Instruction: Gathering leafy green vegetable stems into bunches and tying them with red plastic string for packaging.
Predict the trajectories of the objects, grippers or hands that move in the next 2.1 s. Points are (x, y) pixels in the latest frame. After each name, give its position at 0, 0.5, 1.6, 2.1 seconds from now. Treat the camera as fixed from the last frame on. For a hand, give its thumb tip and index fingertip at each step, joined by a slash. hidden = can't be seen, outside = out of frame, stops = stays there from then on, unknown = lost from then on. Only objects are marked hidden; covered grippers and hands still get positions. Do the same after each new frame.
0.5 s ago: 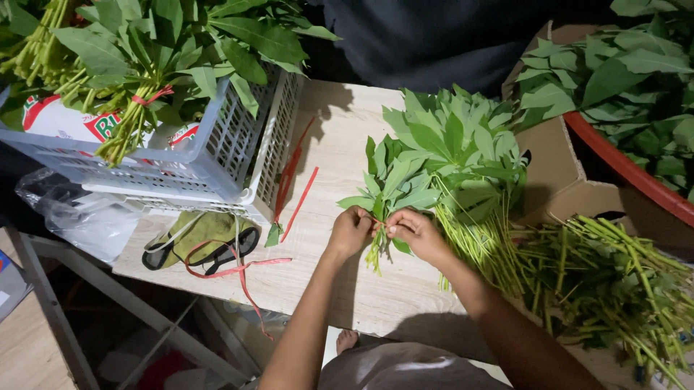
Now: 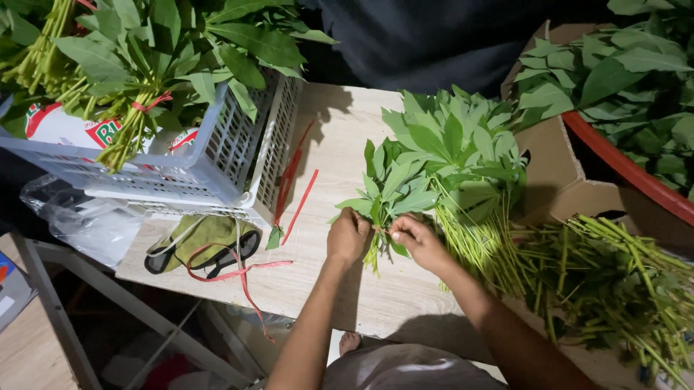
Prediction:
bunch of leafy green stems tied with red string: (387, 203) (386, 201) outside outside
left hand: (366, 223)/(361, 224) (380, 234)/(375, 240) (118, 17)/outside (117, 41)/(118, 35)
right hand: (393, 242)/(392, 241) (390, 231)/(389, 229) outside outside

